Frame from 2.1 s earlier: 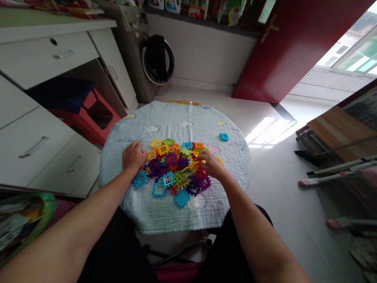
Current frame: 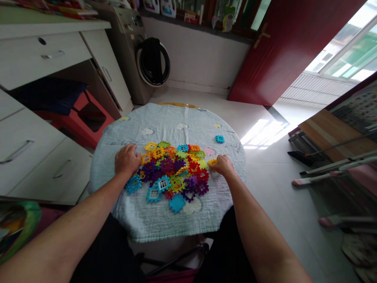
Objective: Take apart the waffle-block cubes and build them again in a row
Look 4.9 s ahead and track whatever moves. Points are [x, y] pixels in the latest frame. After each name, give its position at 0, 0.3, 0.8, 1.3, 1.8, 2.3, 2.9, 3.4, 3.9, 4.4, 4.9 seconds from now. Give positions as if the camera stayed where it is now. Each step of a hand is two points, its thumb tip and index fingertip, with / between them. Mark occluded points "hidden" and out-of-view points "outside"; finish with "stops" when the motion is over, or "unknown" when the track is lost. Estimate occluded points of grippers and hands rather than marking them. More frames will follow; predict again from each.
small stack of yellow waffle blocks: [213, 163] [212, 163] [214, 149] [207, 136] stops
right hand: [210, 166]/[217, 162] [210, 167]/[216, 162] [214, 154]/[215, 146] [208, 141]/[207, 134] [216, 139]/[215, 129] [221, 144]/[218, 136] [220, 142]/[216, 131] [209, 141]/[207, 135] [220, 132]/[219, 125] [208, 150]/[205, 146] [201, 167]/[194, 159]

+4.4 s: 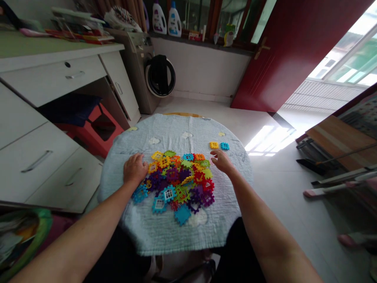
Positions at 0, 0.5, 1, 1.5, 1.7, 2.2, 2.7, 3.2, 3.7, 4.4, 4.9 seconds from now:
yellow open-frame waffle blocks: hidden hidden hidden [194, 184] [194, 184] [218, 178] [221, 179] [224, 181] [222, 181] stops
red open-frame waffle block: hidden hidden [209, 169] [217, 169] stops
left hand: [145, 163]/[144, 156] [144, 160]/[144, 153] [151, 171]/[152, 165] [154, 171]/[158, 165] [154, 172]/[158, 165] [153, 173]/[156, 165] stops
right hand: [213, 160]/[210, 155] [206, 177]/[199, 169] [211, 174]/[207, 173] [217, 170]/[214, 163] [196, 187]/[191, 184] [221, 174]/[216, 170] [207, 176]/[206, 175] [199, 176]/[200, 174] [230, 179]/[226, 177] [220, 187]/[222, 176] [219, 189]/[222, 176]

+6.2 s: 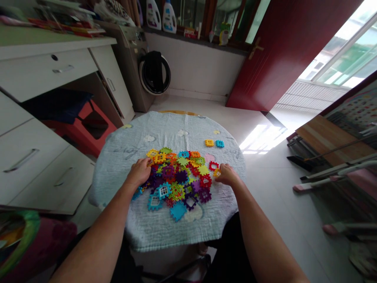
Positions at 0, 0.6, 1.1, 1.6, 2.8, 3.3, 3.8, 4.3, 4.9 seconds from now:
yellow open-frame waffle blocks: [217, 174] [200, 141] [196, 143] stops
right hand: [216, 178]/[219, 172] [201, 147]/[201, 139] [197, 148]/[196, 141] [210, 147]/[208, 138] [208, 148]/[206, 141] [220, 148]/[217, 140] [221, 148]/[217, 142] [201, 147]/[198, 137] [208, 148]/[205, 141]

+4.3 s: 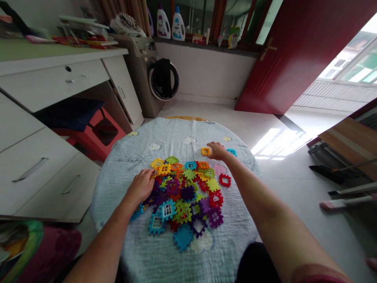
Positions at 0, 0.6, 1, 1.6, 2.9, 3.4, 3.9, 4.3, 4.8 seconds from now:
right hand: [210, 157]/[206, 146] [218, 158]/[214, 149] [220, 157]/[215, 149] [206, 156]/[203, 149] [232, 157]/[229, 150] [234, 157]/[230, 150] [219, 156]/[215, 146] [219, 156]/[215, 147] [213, 176]/[210, 166]

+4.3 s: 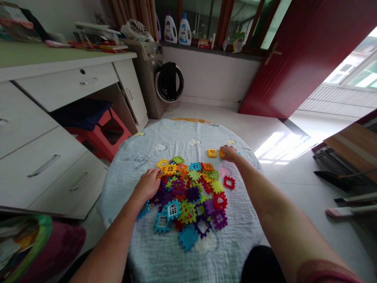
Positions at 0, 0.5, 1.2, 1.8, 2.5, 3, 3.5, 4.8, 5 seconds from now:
yellow open-frame waffle blocks: [212, 153] [212, 153] [212, 153] [212, 153] [211, 153] [213, 151] [224, 152] stops
yellow window waffle block: [170, 169] [170, 169] [169, 170] [148, 163] [157, 174] [156, 174] [157, 175] stops
left hand: [158, 178]/[161, 171] [158, 179]/[162, 173] [167, 178]/[169, 164] [153, 168]/[146, 159] [157, 175]/[153, 166] [155, 173]/[153, 165] [156, 173]/[153, 166] [156, 176]/[158, 170] [157, 177]/[159, 171]
right hand: [223, 158]/[220, 149] [218, 178]/[215, 168] [213, 197]/[208, 185] [215, 197]/[210, 187] [213, 157]/[212, 148] [215, 156]/[214, 148] [224, 159]/[222, 149] [228, 190]/[224, 180] [231, 198]/[222, 189]

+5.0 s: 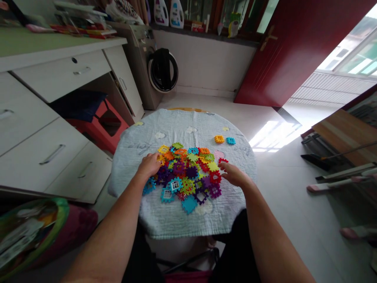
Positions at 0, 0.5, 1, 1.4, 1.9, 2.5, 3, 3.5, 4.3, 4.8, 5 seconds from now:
red open-frame waffle block: [223, 163] [223, 163] [223, 163] [223, 163] [222, 163] [224, 165] [226, 166] [226, 166] [224, 165] [224, 164] [222, 152]
red open-frame waffle block: hidden hidden hidden hidden [216, 178] [216, 178] [214, 177] [232, 161] [225, 163] [224, 162] [222, 151]
left hand: [158, 161]/[160, 156] [161, 160]/[161, 156] [161, 160]/[161, 155] [160, 160]/[161, 155] [161, 160]/[161, 155] [160, 161]/[159, 154] [147, 160]/[142, 153] [148, 162]/[147, 156] [152, 160]/[149, 153] [151, 157]/[150, 149] [151, 157]/[150, 149]
right hand: [224, 174]/[217, 168] [216, 180]/[216, 173] [215, 180]/[217, 173] [210, 172]/[214, 165] [221, 163]/[220, 162] [227, 164]/[224, 161] [211, 183]/[218, 175] [227, 163]/[233, 160] [222, 168]/[227, 163] [222, 167]/[227, 163] [220, 157]/[223, 151]

